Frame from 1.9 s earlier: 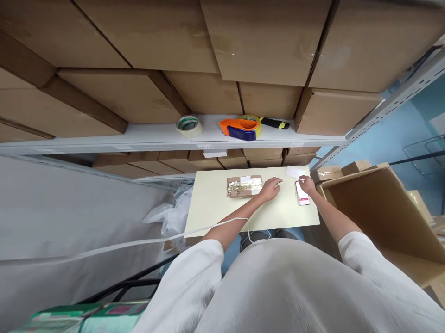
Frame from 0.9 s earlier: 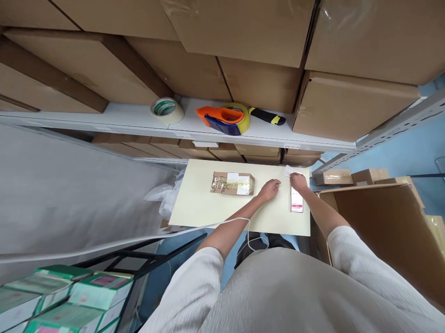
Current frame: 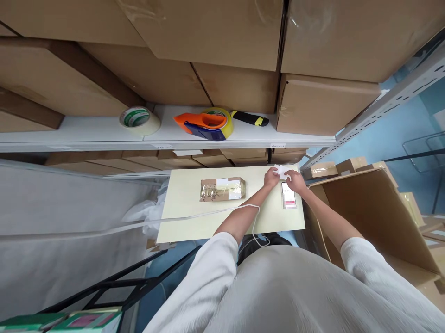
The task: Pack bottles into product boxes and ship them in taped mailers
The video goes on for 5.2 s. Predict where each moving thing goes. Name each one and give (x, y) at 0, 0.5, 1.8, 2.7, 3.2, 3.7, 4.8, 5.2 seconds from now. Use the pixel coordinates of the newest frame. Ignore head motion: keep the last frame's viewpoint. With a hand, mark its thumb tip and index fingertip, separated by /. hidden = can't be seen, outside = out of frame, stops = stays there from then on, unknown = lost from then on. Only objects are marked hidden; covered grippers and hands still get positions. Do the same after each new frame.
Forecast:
white shipping label: (284, 171) (285, 168) (284, 170) (278, 170) (279, 172) (272, 168) (241, 181) (221, 190)
left hand: (279, 176)/(278, 170) (281, 174)/(278, 171) (278, 177)/(282, 170) (263, 175)/(268, 172) (267, 176)/(272, 173) (263, 174)/(267, 170) (229, 182)/(231, 179) (208, 189)/(209, 180)
right hand: (289, 178)/(284, 175) (283, 175)/(280, 173) (285, 175)/(284, 175) (298, 173)/(298, 174) (290, 174)/(291, 168) (300, 175)/(300, 171) (256, 182)/(256, 180) (234, 190)/(239, 185)

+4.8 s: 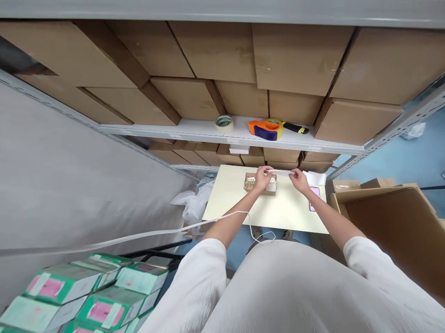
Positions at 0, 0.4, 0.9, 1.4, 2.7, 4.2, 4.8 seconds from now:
taped brown cardboard mailer: (260, 184) (260, 184) (260, 184) (260, 184) (261, 185) (369, 213) (363, 221)
white shipping label: (280, 172) (266, 177) (262, 181) (261, 182) (261, 182) (368, 210) (365, 219)
left hand: (270, 173)/(272, 170) (254, 177)/(255, 170) (250, 180)/(249, 175) (249, 181)/(251, 177) (249, 188)/(248, 178) (354, 210)/(360, 200) (353, 217)/(363, 208)
right hand: (291, 175)/(291, 175) (273, 180)/(276, 177) (272, 183)/(272, 178) (271, 184)/(271, 179) (269, 189)/(274, 182) (385, 230)/(387, 225) (358, 233)/(387, 230)

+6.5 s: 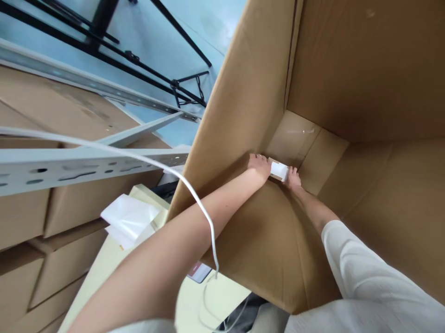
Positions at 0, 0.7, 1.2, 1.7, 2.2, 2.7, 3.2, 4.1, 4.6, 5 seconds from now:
right hand: (283, 183)/(289, 167) (277, 182)/(282, 166) (283, 179)/(287, 168) (309, 189)/(314, 168) outside outside outside outside outside outside

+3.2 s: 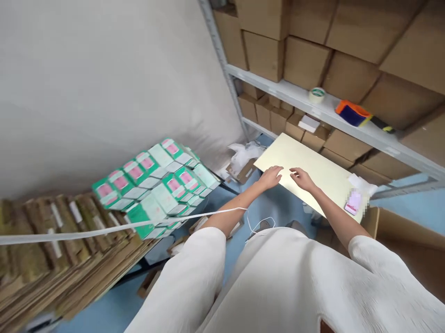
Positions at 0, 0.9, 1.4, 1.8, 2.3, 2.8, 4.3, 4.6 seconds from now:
green and white product box: (205, 176) (205, 176) (205, 176) (205, 176) (205, 178) (206, 176) (286, 161) (285, 163)
left hand: (280, 175)/(284, 169) (194, 178)/(192, 170) (171, 169)/(172, 161) (188, 176)/(194, 168) (201, 181)/(206, 176) (204, 181)/(210, 175) (282, 159)/(287, 150) (285, 158)/(287, 150)
right hand: (291, 175)/(288, 171) (207, 163)/(203, 163) (187, 160)/(184, 156) (202, 171)/(201, 169) (207, 179)/(211, 175) (203, 176)/(209, 174) (291, 159)/(293, 158) (289, 156)/(294, 156)

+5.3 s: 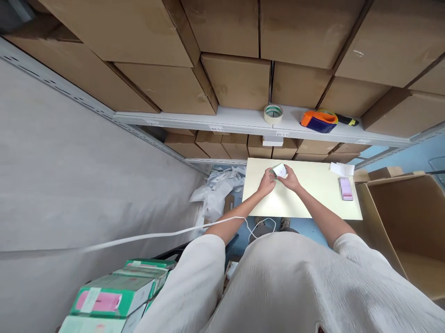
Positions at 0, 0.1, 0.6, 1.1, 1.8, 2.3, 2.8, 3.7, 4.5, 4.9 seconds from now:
left hand: (274, 181)/(272, 168) (275, 181)/(274, 170) (275, 176)/(276, 168) (278, 180)/(277, 166) (278, 181)/(278, 168) (277, 182)/(278, 167) (278, 182)/(280, 167) (279, 183)/(284, 171) (279, 183)/(277, 175) (281, 184)/(279, 172)
right hand: (278, 177)/(283, 164) (278, 178)/(283, 164) (283, 182)/(281, 168) (284, 179)/(283, 167) (285, 179)/(283, 168) (285, 173)/(283, 171) (287, 167)/(289, 161) (288, 172)/(284, 166) (285, 174)/(282, 171) (280, 179)/(282, 174)

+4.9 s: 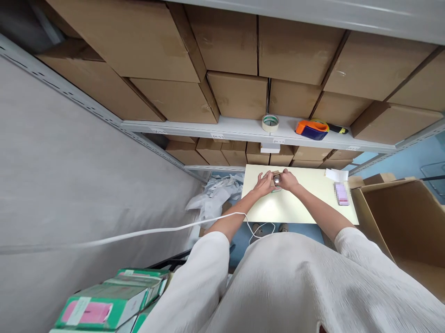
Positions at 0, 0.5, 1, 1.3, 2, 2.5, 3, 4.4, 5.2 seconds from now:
pale blue bottle with silver cap: (277, 179) (276, 179) (279, 172) (281, 167) (282, 168) (281, 166) (284, 167) (285, 163) (286, 163)
left hand: (278, 189)/(276, 176) (278, 189)/(276, 178) (279, 183)/(275, 164) (281, 180)/(274, 161) (276, 185)/(269, 164) (284, 174)/(280, 162) (286, 168)/(285, 167) (285, 166)/(284, 162) (284, 162)/(288, 165)
right hand: (277, 183)/(279, 179) (277, 183)/(278, 177) (281, 175)/(283, 168) (283, 169)/(284, 160) (287, 163)/(290, 160) (287, 154)/(288, 152) (285, 157)/(284, 159) (290, 153)/(286, 157) (291, 152)/(287, 157)

